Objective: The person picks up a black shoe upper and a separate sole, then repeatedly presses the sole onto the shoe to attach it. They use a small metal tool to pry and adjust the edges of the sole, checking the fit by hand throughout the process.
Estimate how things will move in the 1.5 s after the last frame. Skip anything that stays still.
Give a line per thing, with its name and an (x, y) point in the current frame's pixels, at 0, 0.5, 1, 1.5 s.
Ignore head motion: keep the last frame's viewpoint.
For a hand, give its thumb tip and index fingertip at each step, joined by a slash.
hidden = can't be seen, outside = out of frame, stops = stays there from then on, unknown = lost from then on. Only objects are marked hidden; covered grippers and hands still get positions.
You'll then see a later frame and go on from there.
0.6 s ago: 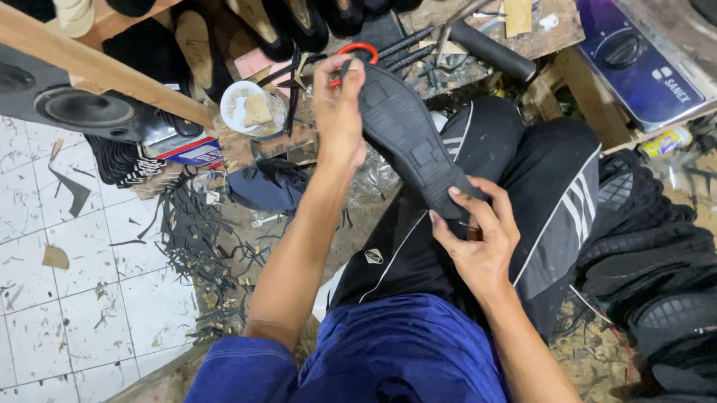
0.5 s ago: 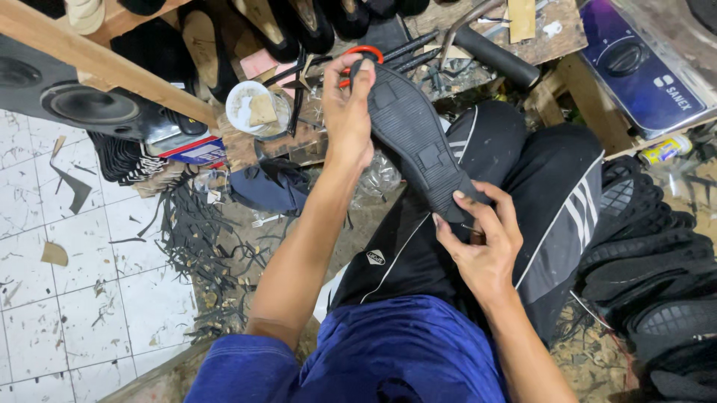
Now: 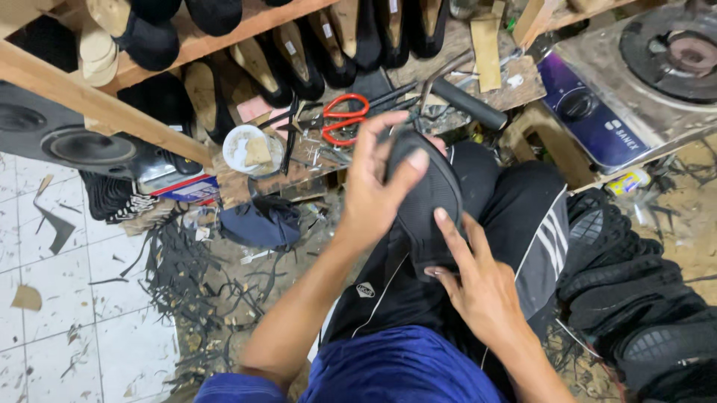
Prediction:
black shoe with rubber sole: (426, 204) (451, 225) (485, 268) (487, 254)
left hand: (421, 156)/(404, 119) (467, 192)/(468, 160) (507, 217)/(515, 204) (517, 203)/(512, 183)
right hand: (430, 270)/(445, 212) (440, 282)/(466, 235) (460, 324)/(499, 270) (457, 308)/(505, 239)

